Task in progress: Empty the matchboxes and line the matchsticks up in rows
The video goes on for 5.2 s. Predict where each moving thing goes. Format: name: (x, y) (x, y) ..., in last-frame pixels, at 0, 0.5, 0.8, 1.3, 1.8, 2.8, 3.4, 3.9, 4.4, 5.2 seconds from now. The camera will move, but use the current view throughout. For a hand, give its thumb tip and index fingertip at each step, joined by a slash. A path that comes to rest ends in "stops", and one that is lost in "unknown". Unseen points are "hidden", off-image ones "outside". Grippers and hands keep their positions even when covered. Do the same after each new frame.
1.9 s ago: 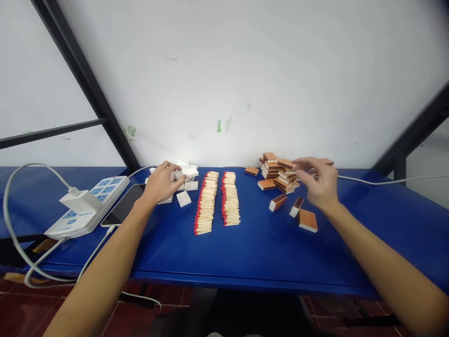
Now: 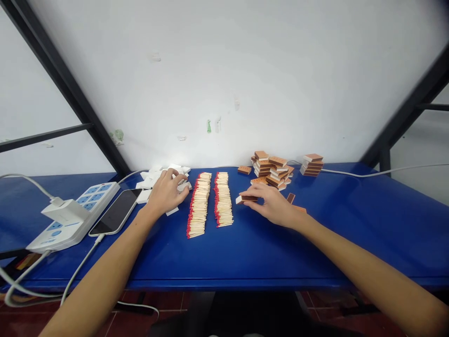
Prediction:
orange matchbox sleeve: (247, 198) (238, 200) (235, 209) (233, 217) (231, 223) (244, 221) (261, 192) stops
white matchbox tray: hidden hidden (226, 208) (224, 216) (220, 224) (225, 224) (225, 222) (225, 221) (225, 220) (207, 188)
left hand: (187, 186)/(188, 180) (213, 202)/(213, 203) (218, 212)/(223, 207) (222, 222)/(223, 208) (221, 231)/(217, 221) (216, 232)/(213, 221) (215, 231)/(212, 220) (215, 229)/(215, 216) (215, 228)/(215, 216) (201, 196)/(198, 192)
right hand: (245, 201)/(238, 199) (243, 206)/(232, 207) (239, 208)/(228, 202) (234, 212)/(227, 212) (233, 235)/(227, 219) (249, 230)/(246, 221) (266, 196)/(262, 191) (249, 227)/(252, 230) (241, 249)/(227, 243) (238, 243)/(227, 240)

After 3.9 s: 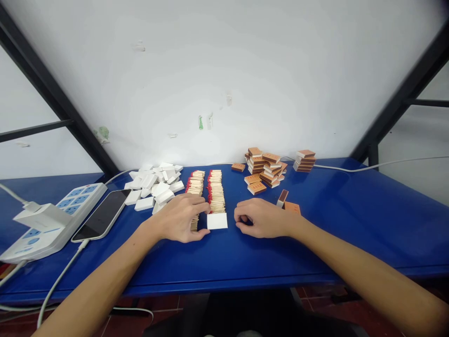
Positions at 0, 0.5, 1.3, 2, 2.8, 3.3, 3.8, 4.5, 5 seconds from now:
orange matchbox sleeve: (283, 198) (283, 198) (283, 198) (283, 198) (281, 199) (281, 199) (252, 200) (221, 209) (222, 212)
white matchbox tray: (217, 221) (217, 219) (199, 188) (149, 183) hidden hidden hidden hidden hidden
left hand: (208, 230)/(207, 216) (208, 228)/(207, 216) (193, 196)/(189, 191) (162, 186)/(156, 183) (179, 190)/(182, 181) (174, 194)/(172, 193) (182, 187)/(186, 182) (217, 219)/(224, 212) (215, 218)/(226, 210)
right hand: (242, 226)/(245, 229) (234, 250)/(220, 243) (231, 243)/(219, 240) (224, 233)/(227, 236) (248, 196)/(252, 199) (272, 201)/(273, 191) (254, 210)/(245, 189) (224, 227)/(223, 200) (229, 209)/(227, 205)

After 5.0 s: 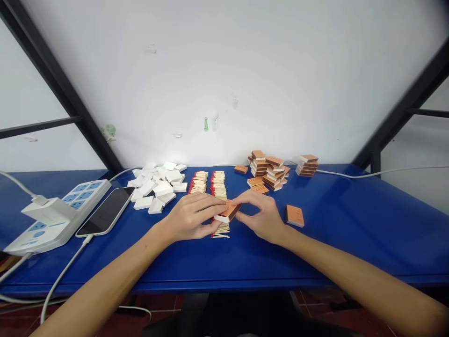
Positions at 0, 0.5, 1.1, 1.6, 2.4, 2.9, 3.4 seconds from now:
orange matchbox sleeve: (227, 212) (226, 205) (226, 216) (229, 217) (241, 216) (260, 183) (263, 183)
white matchbox tray: hidden (217, 203) (214, 217) (215, 218) (219, 218) (220, 217) (221, 215)
left hand: (219, 217)/(231, 210) (213, 209)/(222, 196) (213, 225)/(214, 214) (212, 226)/(213, 215) (212, 226)/(211, 215) stops
right hand: (233, 210)/(231, 206) (231, 204)/(225, 199) (229, 228)/(225, 213) (232, 228)/(228, 215) (245, 225)/(241, 214) (259, 184)/(263, 181) (279, 203)/(288, 195)

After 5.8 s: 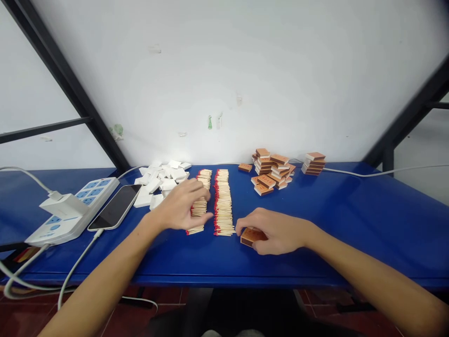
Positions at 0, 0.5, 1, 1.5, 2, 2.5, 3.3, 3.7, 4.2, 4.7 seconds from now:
orange matchbox sleeve: (252, 237) (252, 233) (248, 226) (236, 210) (233, 206) (236, 198) (204, 197) (202, 203) (208, 201) (216, 191)
white matchbox tray: hidden hidden hidden hidden hidden (224, 203) (192, 198) (191, 205) (193, 204) (195, 204)
left hand: (209, 212)/(204, 203) (224, 242)/(237, 212) (226, 228)/(233, 206) (206, 200)/(210, 195) (227, 218)/(239, 199) (224, 211)/(231, 201) (191, 205)/(193, 195) (190, 211)/(190, 203) (188, 213)/(185, 204) (189, 212)/(185, 204)
right hand: (255, 249)/(243, 244) (255, 243)/(240, 236) (250, 235)/(240, 230) (237, 218)/(239, 204) (235, 210)/(240, 199) (236, 201)/(237, 194) (201, 204)/(210, 204) (200, 212)/(202, 205) (208, 210)/(206, 202) (218, 199)/(213, 191)

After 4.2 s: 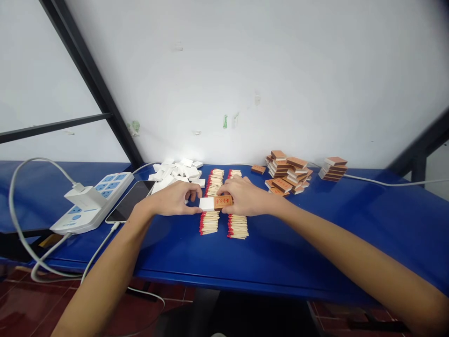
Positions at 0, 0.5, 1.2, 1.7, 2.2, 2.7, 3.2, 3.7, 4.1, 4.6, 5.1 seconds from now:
orange matchbox sleeve: (223, 201) (232, 192) (281, 179) (284, 181) stops
white matchbox tray: (207, 203) (209, 204) (210, 192) (176, 172) (173, 174) hidden hidden hidden hidden hidden hidden
stack of orange matchboxes: (333, 168) (333, 168) (333, 168) (333, 168) (332, 173) (344, 156) (316, 213) (327, 222) stops
orange matchbox sleeve: hidden hidden hidden hidden hidden hidden hidden (295, 202) (281, 195) (237, 194) (217, 215)
white matchbox tray: hidden hidden hidden hidden hidden hidden hidden hidden (270, 198) (226, 194) (214, 205)
left hand: (203, 212)/(199, 203) (203, 211)/(199, 202) (203, 199)/(199, 191) (187, 173)/(178, 169) (183, 175)/(175, 170) (192, 175)/(191, 172) (200, 186)/(204, 184) (198, 182)/(197, 184) (206, 184)/(211, 183) (220, 202)/(229, 189) (214, 225)/(213, 210)
right hand: (223, 211)/(220, 202) (234, 200)/(228, 191) (280, 180)/(282, 179) (337, 164)/(353, 151) (322, 179)/(329, 163) (325, 166)/(335, 143) (325, 233)/(295, 209) (300, 213)/(290, 205) (282, 201)/(275, 199) (237, 198)/(231, 194) (229, 216)/(212, 214)

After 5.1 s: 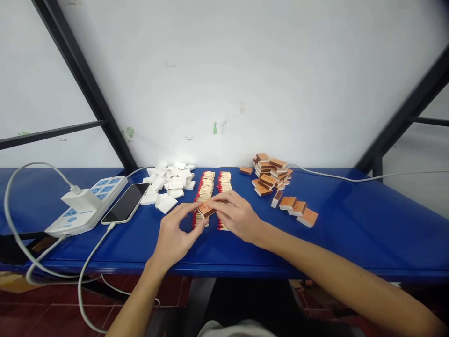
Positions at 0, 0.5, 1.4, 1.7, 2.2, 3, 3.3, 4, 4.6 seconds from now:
orange matchbox sleeve: (207, 209) (205, 210) (207, 225) (208, 224) (213, 223) (270, 172) (269, 173) (266, 177) (266, 177)
white matchbox tray: (204, 201) (192, 212) (194, 226) (194, 225) (196, 225) (198, 224) (199, 224) (178, 203) (174, 210)
left hand: (204, 218)/(204, 205) (194, 214)/(195, 209) (193, 232)/(195, 218) (192, 232)/(194, 219) (191, 231)/(193, 218) (190, 230)/(192, 219) (192, 229)/(193, 217) (177, 213)/(170, 206) (186, 250)/(187, 253)
right hand: (218, 209)/(202, 207) (211, 214)/(202, 207) (206, 233)/(206, 221) (207, 232)/(207, 220) (213, 232)/(211, 220) (266, 174)/(269, 176) (266, 172)/(265, 174) (271, 195)/(269, 192) (266, 203)/(264, 199)

